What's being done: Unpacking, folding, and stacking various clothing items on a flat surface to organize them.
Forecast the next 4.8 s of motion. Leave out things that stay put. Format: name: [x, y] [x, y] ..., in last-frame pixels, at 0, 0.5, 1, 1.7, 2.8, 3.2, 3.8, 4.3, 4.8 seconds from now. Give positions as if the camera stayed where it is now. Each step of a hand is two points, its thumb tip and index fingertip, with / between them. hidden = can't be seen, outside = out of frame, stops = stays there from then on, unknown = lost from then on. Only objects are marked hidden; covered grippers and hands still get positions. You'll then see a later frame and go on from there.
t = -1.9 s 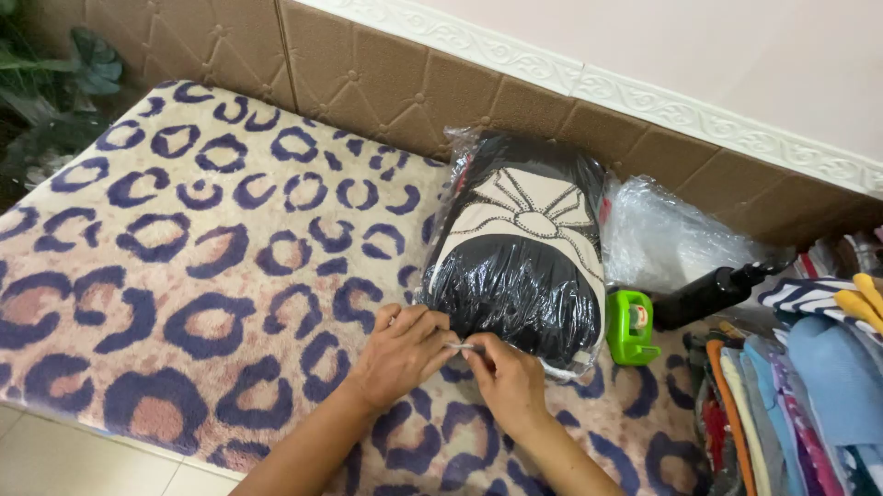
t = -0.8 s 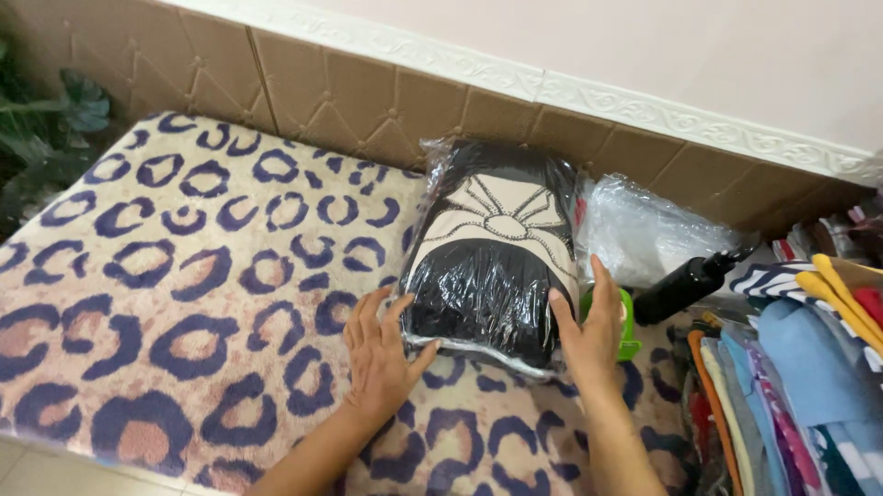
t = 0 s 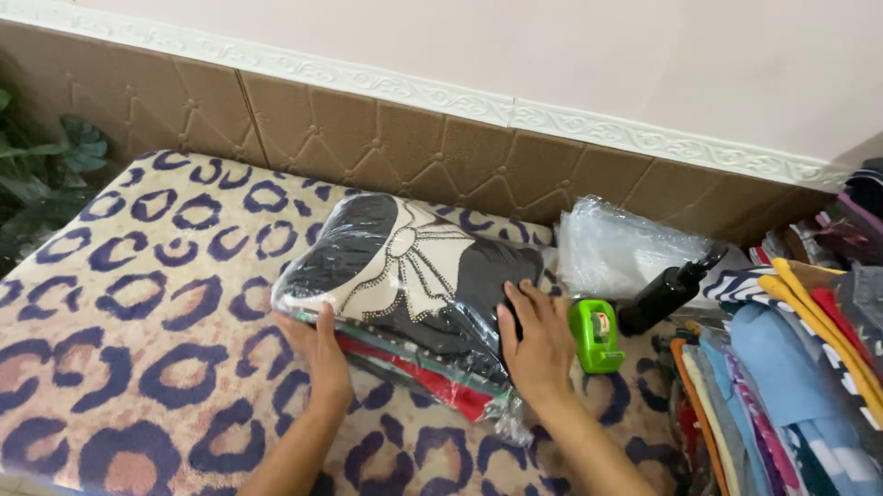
plastic-wrapped clothes bundle with black bow-print top: [411, 296] [447, 315] [453, 307] [473, 272] stops
left hand: [324, 307]/[277, 309] [366, 272]/[372, 267] [394, 367]/[366, 316] [385, 357]/[373, 302] [542, 384]/[584, 353] [528, 389]/[576, 348] [539, 371]/[549, 362] [534, 389]/[576, 371] [540, 391]/[587, 350]
right hand: [500, 307]/[508, 283] [532, 354]/[561, 309] [501, 412]/[534, 346] [541, 384]/[559, 349] [514, 398]/[523, 403] [516, 407]/[522, 400] [551, 399]/[561, 399] [526, 398]/[538, 401] [502, 397]/[517, 393]

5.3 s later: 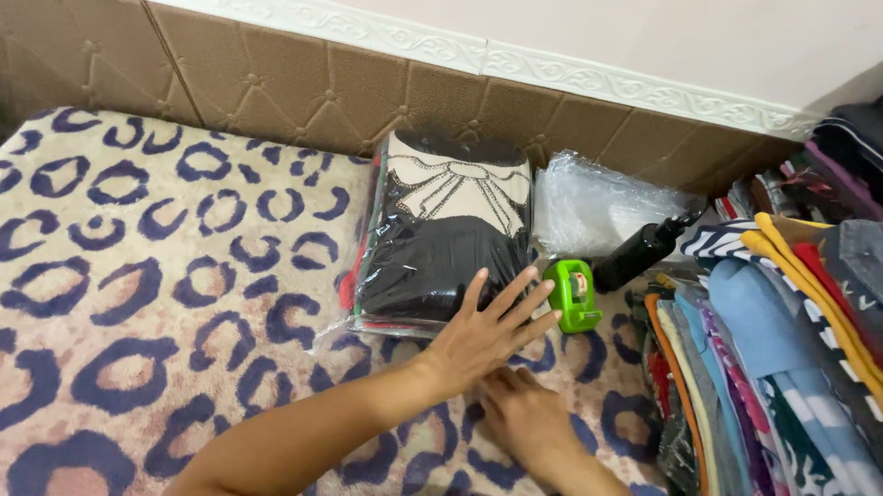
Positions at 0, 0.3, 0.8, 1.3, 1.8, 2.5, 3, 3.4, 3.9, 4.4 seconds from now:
left hand: [509, 339]/[557, 310] [492, 359]/[489, 352] [482, 352]/[491, 345] [473, 346]/[495, 339] [480, 349]/[497, 338] [478, 363]/[492, 337] [480, 354]/[490, 333] [480, 360]/[491, 339] [475, 345]/[486, 338] [454, 339]/[501, 319]
right hand: [487, 404]/[484, 383] [602, 306]/[604, 297] [590, 302]/[588, 307] [600, 330]/[596, 332] [599, 328]/[596, 330] [504, 362]/[502, 366] [495, 352]/[487, 362] [486, 358]/[481, 365] [494, 378]/[483, 368] [495, 366]/[482, 347]

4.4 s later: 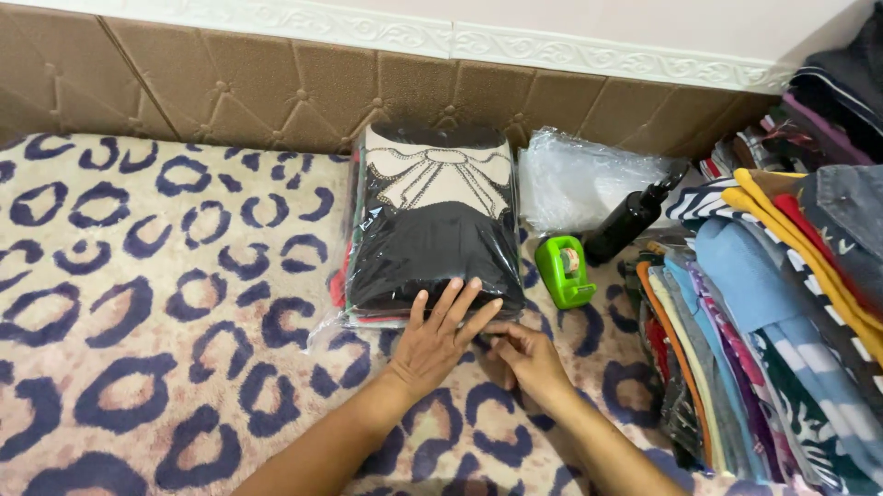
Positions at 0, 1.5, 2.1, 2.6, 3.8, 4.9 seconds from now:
left hand: [451, 326]/[495, 301] [358, 371]/[353, 364] [357, 337]/[362, 330] [373, 335]/[379, 325] [383, 336]/[378, 323] [371, 343]/[377, 318]
right hand: [496, 349]/[481, 331] [375, 369]/[356, 337] [388, 365]/[377, 343] [436, 369]/[427, 349] [605, 294]/[599, 297] [393, 366]/[393, 356]

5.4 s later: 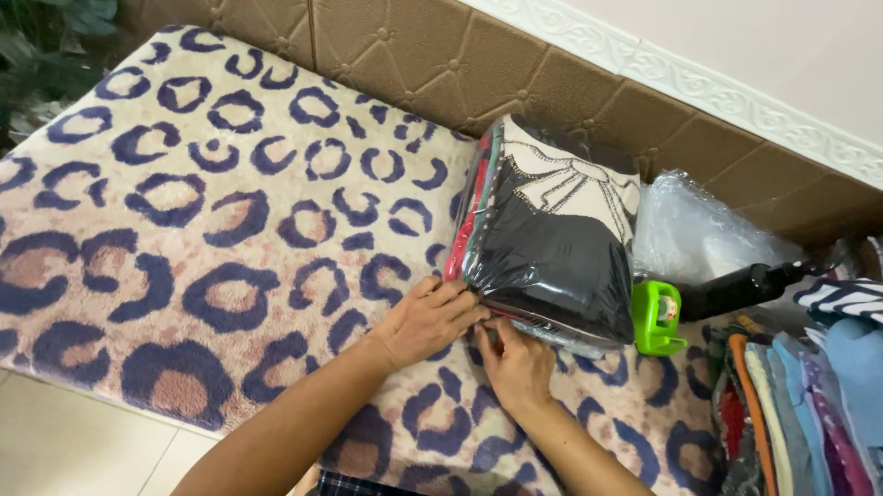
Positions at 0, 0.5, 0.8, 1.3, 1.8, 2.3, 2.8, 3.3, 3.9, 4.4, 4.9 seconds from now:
plastic-wrapped clothes bundle with black bow-print top: [549, 231] [549, 232] [549, 234] [550, 235] [545, 233] [545, 233] [545, 233] [547, 238] [384, 210] [207, 154] [180, 140]
left hand: [461, 323]/[484, 307] [471, 337]/[484, 308] [485, 329]/[485, 308] [487, 324]/[486, 304] [447, 206]/[431, 170] [437, 261]/[435, 221] [455, 183]/[436, 174] [488, 182]/[478, 164] [320, 155]/[324, 151] [29, 118]/[51, 122] [96, 191]/[13, 229]
right hand: [479, 329]/[487, 326] [488, 327]/[507, 336] [503, 337]/[515, 345] [597, 372]/[614, 378] [648, 302]/[629, 284] [602, 352]/[613, 314] [640, 261]/[638, 248] [630, 234]/[611, 225] [463, 189]/[452, 177] [294, 129]/[322, 118] [242, 151]/[284, 135]

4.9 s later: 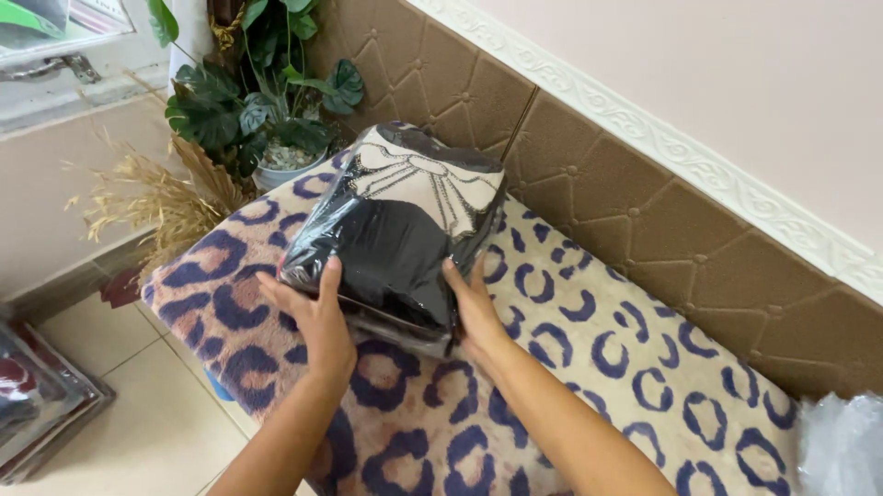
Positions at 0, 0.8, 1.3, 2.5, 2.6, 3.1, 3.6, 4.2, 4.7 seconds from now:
plastic-wrapped clothes bundle with black bow-print top: [397, 231] [382, 160] [381, 164] hidden hidden hidden hidden hidden hidden
left hand: [334, 264]/[262, 270] [301, 144]/[249, 148] [253, 170]/[237, 186] [532, 439]/[523, 384] [557, 445]/[548, 394] outside outside outside outside
right hand: [447, 259]/[473, 244] [406, 207]/[444, 193] [503, 290]/[506, 260] outside/[578, 492] outside outside unknown

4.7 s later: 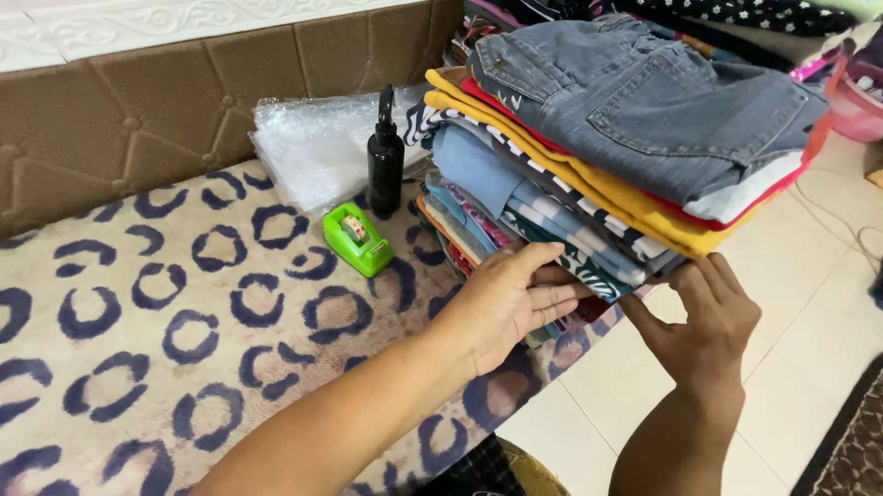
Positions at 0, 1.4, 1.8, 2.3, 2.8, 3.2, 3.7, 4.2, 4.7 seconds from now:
stack of folded clothes topped with denim shorts: [642, 127] [642, 127] [642, 127] [642, 127] [638, 134] [637, 135] [630, 128] [640, 132] [616, 143]
left hand: [555, 246]/[565, 248] [548, 206]/[561, 211] [495, 157]/[512, 183] [468, 117]/[470, 140] [469, 97]/[454, 103] [464, 104]/[469, 100] [457, 101]/[463, 105] [461, 58]/[466, 90] [472, 40]/[486, 72]
right hand: [623, 289]/[667, 287] [726, 220]/[695, 230] [741, 213]/[707, 207] [738, 213]/[704, 200] [775, 203]/[719, 189] [788, 198]/[745, 167] [776, 201]/[741, 176] [779, 197]/[735, 178] [693, 178]/[660, 174]

